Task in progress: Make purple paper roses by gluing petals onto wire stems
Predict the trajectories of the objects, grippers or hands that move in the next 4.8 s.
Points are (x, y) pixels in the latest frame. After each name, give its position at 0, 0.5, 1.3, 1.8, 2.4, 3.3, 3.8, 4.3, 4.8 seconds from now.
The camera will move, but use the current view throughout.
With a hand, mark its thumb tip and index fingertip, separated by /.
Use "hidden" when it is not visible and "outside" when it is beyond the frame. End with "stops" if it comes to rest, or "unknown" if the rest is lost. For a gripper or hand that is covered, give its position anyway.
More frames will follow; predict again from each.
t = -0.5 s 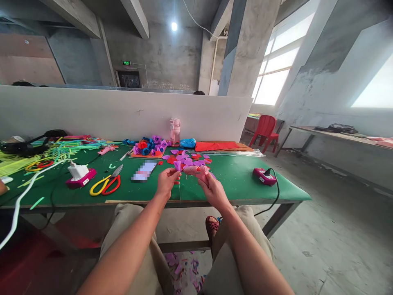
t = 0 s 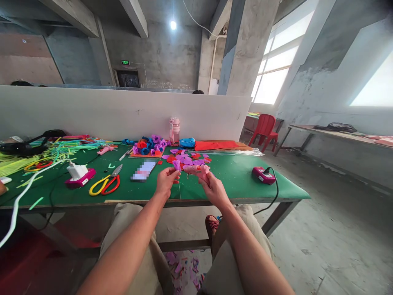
pink hot glue gun: (197, 170) (218, 164) (225, 173) stops
purple paper rose on wire stem: (177, 166) (176, 165) (175, 164) (179, 166) (183, 166) stops
left hand: (181, 171)/(178, 171) (179, 170)/(179, 170) (177, 169)/(176, 169) (183, 173)/(182, 171) (186, 175)/(184, 171) stops
right hand: (200, 179)/(200, 177) (215, 169)/(215, 169) (229, 174)/(229, 175) (193, 171)/(188, 171) (188, 174)/(185, 172) (186, 174)/(185, 173) (186, 176)/(184, 173) (187, 178)/(183, 172) (186, 175)/(186, 175)

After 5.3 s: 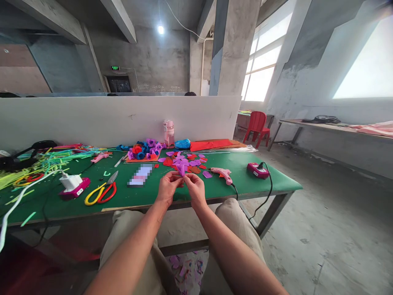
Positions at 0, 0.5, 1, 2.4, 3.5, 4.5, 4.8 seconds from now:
purple paper rose on wire stem: (182, 169) (176, 168) (174, 169) (178, 166) (186, 175) (173, 160) (177, 159)
left hand: (186, 177)/(182, 174) (182, 176)/(178, 173) (180, 176)/(175, 173) (180, 173)/(177, 170) (184, 178)/(187, 176) (177, 170)/(176, 171) (177, 170)/(175, 171)
right hand: (185, 176)/(183, 178) (183, 181)/(179, 174) (181, 180)/(177, 175) (191, 171)/(189, 174) (184, 177)/(182, 173) (222, 159)/(219, 167) (207, 176)/(207, 177)

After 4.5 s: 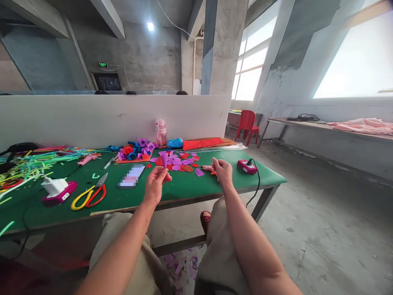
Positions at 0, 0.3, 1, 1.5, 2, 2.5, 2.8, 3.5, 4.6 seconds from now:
pink hot glue gun: (211, 169) (211, 169) (211, 169) (211, 169) (211, 169) (211, 171) (206, 172) (185, 176) (177, 186)
purple paper rose on wire stem: (165, 160) (168, 159) (129, 153) (172, 164) (175, 165) (176, 168) (174, 169) (178, 174) (178, 174)
purple paper petal: (199, 172) (198, 171) (194, 172) (180, 181) (177, 185) (177, 188) (174, 188) stops
left hand: (168, 169)/(167, 170) (168, 169)/(167, 171) (136, 161)/(134, 164) (181, 176)/(179, 176) (179, 179)/(177, 181) (180, 183)/(177, 184) (175, 184)/(174, 184) (173, 186)/(175, 186) (173, 186)/(175, 186)
right hand: (213, 157)/(210, 165) (199, 174)/(199, 175) (199, 174)/(199, 176) (184, 182)/(186, 182) (179, 184)/(182, 186) (215, 173)/(218, 177) unknown

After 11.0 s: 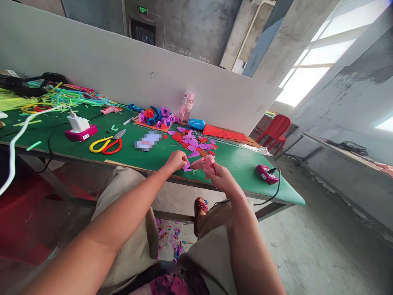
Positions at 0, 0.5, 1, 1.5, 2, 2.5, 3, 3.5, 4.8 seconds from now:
pink hot glue gun: (204, 163) (202, 164) (213, 162) (227, 162) (225, 161) (234, 166) stops
purple paper rose on wire stem: (195, 153) (195, 153) (194, 153) (193, 142) (194, 142) (182, 133) (197, 145) (199, 141) (198, 147)
purple paper petal: (187, 166) (187, 166) (188, 166) (193, 159) (193, 162) (186, 153) (192, 165) (211, 148) (210, 152)
left hand: (184, 164)/(187, 164) (184, 164)/(187, 164) (187, 163)/(188, 163) (194, 157)/(190, 155) (194, 157)/(189, 155) (186, 150)/(182, 148) (194, 161)/(192, 159) (196, 153)/(192, 154) (198, 163)/(193, 163)
right hand: (205, 169)/(207, 174) (203, 170)/(205, 175) (214, 167)/(215, 171) (226, 165)/(226, 170) (222, 155)/(217, 156) (198, 172)/(195, 181) (195, 161)/(193, 166) (215, 151)/(211, 155) (215, 154)/(209, 157)

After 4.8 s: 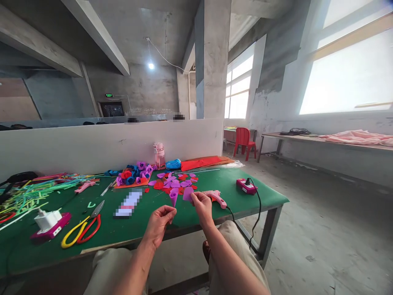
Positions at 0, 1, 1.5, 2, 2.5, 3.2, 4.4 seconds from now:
purple paper petal: (188, 193) (181, 193) (180, 196) stops
right hand: (192, 193)/(189, 198) (185, 194)/(183, 199) stops

